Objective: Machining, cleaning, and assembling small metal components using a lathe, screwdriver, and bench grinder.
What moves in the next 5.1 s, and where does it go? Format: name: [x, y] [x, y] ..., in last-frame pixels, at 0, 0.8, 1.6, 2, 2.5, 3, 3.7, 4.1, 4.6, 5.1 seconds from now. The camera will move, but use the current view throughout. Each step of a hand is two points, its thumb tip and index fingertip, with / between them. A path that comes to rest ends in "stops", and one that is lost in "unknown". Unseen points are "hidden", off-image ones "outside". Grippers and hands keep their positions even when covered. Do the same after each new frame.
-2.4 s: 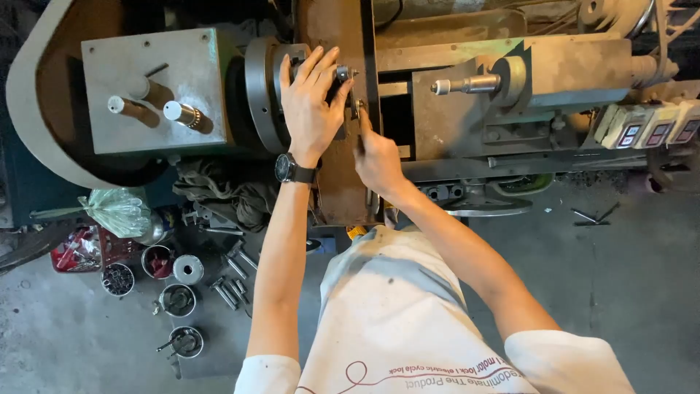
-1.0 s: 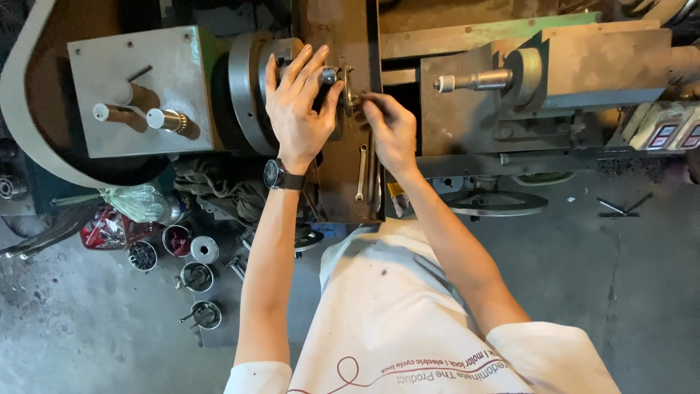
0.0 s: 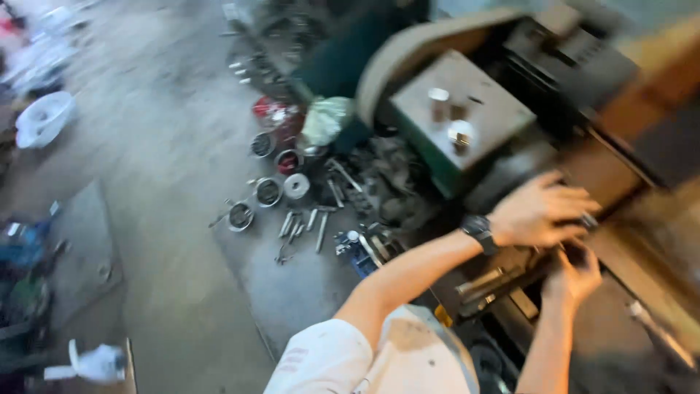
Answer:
steel connecting rod: [576, 228] [408, 313] outside [226, 363] [206, 307] [257, 339] [240, 326] [196, 355] [254, 342] [308, 278]
dark olive rag: [396, 181] [396, 181] [388, 180] [262, 248] [286, 318] [286, 267] [254, 334] [268, 390] [283, 328] [317, 331]
left hand: [582, 231]/[595, 214] [396, 331]/[397, 307] outside [243, 350]/[252, 350] [220, 302]/[216, 290] [267, 355]/[268, 359] [248, 343]/[250, 344] [223, 366]/[219, 362] [266, 355]/[268, 354] [304, 315]/[312, 312]
right hand: [556, 243]/[570, 237] [422, 308]/[417, 296] [414, 177]/[416, 188] [299, 221]/[299, 205] [324, 335]/[319, 302] [308, 333]/[296, 315] [240, 315]/[243, 312] [260, 355]/[270, 350] [282, 331]/[283, 311] [336, 304]/[335, 283]

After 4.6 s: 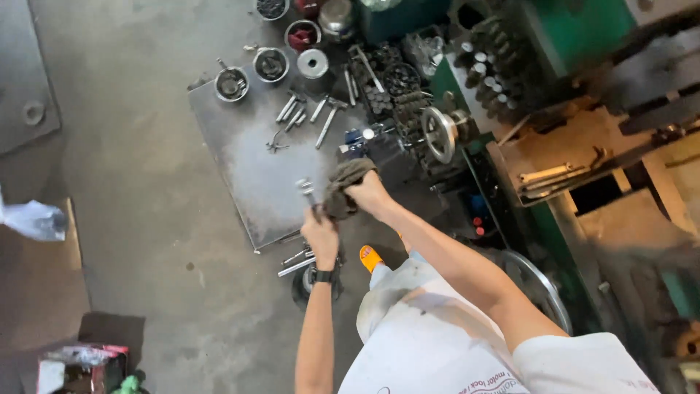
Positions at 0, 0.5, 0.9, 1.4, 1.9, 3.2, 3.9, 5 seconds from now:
steel connecting rod: [308, 195] [383, 139] [376, 213] [367, 166] [394, 180] [450, 189] [469, 165] [477, 203]
dark olive rag: [346, 186] [424, 180] [524, 48] [520, 77] stops
steel crank pin with roller bearing: outside outside outside outside hidden [457, 192] [475, 168] [492, 199]
left hand: [319, 211]/[320, 211] [373, 176]/[378, 177] [368, 204]/[372, 204] [377, 170]/[389, 180] [403, 182]/[399, 163] [447, 194]/[446, 171] [469, 179]/[460, 155] [471, 204]/[475, 191]
right hand: [340, 190]/[340, 171] [446, 158]/[448, 136] [526, 54]/[520, 34] outside unknown

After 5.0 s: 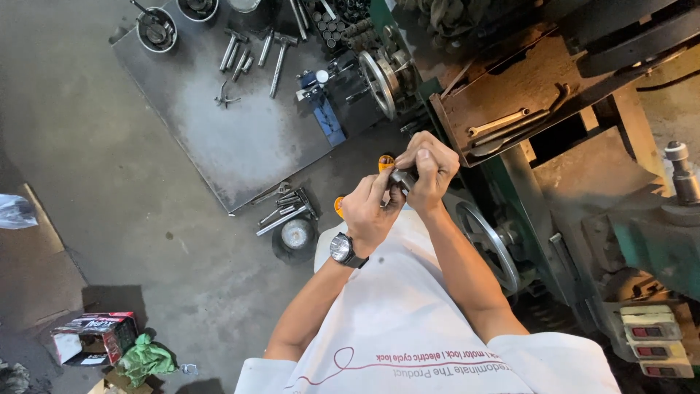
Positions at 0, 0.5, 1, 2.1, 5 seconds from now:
steel connecting rod: [395, 182] [393, 188] [393, 208] [377, 228] [321, 209]
steel crank pin with roller bearing: [405, 181] [403, 186] [390, 201] [381, 241] [325, 198]
left hand: [390, 182]/[391, 168] [391, 193]/[392, 183] [389, 220]/[391, 210] [370, 233]/[371, 220] [315, 234]/[322, 239]
right hand: [423, 147]/[397, 167] [415, 154]/[398, 173] [417, 189]/[397, 208] [393, 217]/[375, 225] outside

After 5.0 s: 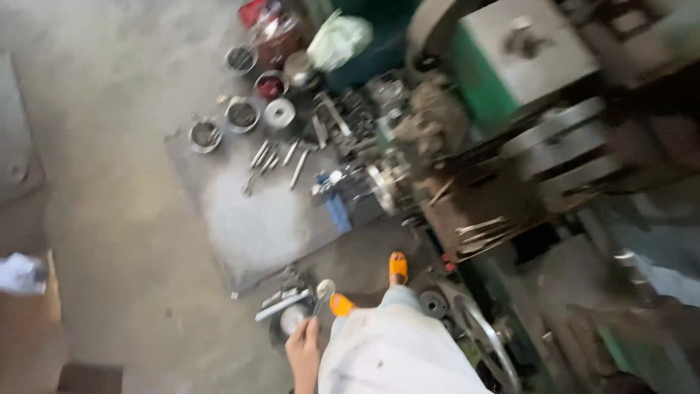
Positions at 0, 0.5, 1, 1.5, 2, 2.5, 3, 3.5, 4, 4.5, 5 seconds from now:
steel connecting rod: [322, 298] [269, 336] [230, 354] [170, 226] [93, 108] [152, 99] [223, 132] [218, 134] [227, 121] [239, 125] [228, 121]
steel crank pin with roller bearing: [326, 288] [281, 323] [242, 340] [166, 219] [95, 105] [164, 104] [225, 125] [261, 134] [262, 142] [254, 145] [213, 144]
left hand: [314, 322]/[320, 328] [270, 353]/[276, 359] [235, 374]/[242, 373] [152, 226]/[204, 227] [97, 121]/[121, 138] [160, 112]/[157, 124] [229, 139]/[231, 148] [221, 138]/[228, 149] [231, 127]/[230, 122] [239, 132]/[240, 130] [213, 136]/[216, 137]
right hand: [602, 24]/outside [522, 207]/[516, 159] [385, 250]/[401, 224] [122, 215]/[113, 200] [56, 90]/[66, 85] [159, 100]/[164, 106] [227, 122]/[225, 125] [264, 134]/[262, 134] [266, 142]/[264, 140] [252, 146]/[257, 143] [219, 125]/[218, 125]

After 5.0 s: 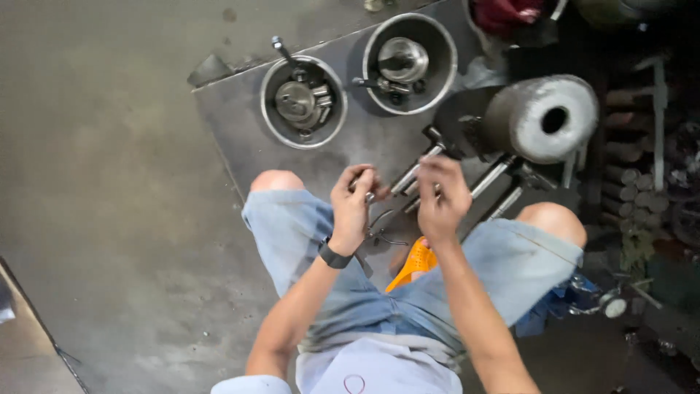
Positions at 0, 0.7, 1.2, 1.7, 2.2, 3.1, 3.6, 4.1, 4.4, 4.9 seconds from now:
steel crank pin with roller bearing: [366, 195] [300, 211] [305, 207] hidden hidden hidden hidden hidden hidden hidden
plain steel crank pin: hidden [328, 104] [329, 120] hidden hidden hidden hidden hidden hidden hidden
left hand: [369, 170]/[372, 168] [317, 219]/[293, 191] [322, 209]/[316, 184] unknown
right hand: [419, 171]/[416, 172] [331, 99]/[324, 88] [325, 129]/[322, 106] unknown

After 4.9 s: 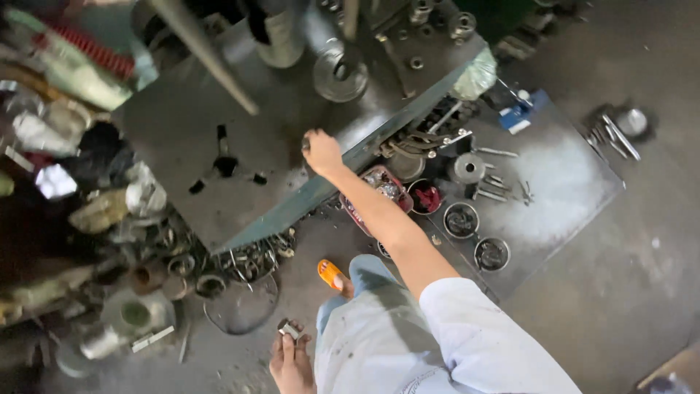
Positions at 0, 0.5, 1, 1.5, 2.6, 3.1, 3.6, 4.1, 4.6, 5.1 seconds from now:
plain steel crank pin: [290, 329] [278, 289] [286, 294] [292, 295] outside outside outside outside outside [252, 390]
small thin screwdriver: hidden hidden hidden [387, 51] outside outside outside [290, 351] hidden hidden
left hand: [286, 336]/[294, 327] [274, 293]/[276, 287] [281, 299]/[283, 295] [287, 299]/[294, 294] outside outside outside outside [252, 392]/[272, 392] [254, 390]/outside
right hand: [307, 147]/[306, 139] [406, 84]/[403, 85] [382, 71]/[378, 72] [381, 59]/[387, 59] outside outside outside [280, 356]/[291, 353] [276, 341]/[282, 338] [272, 331]/[282, 328]

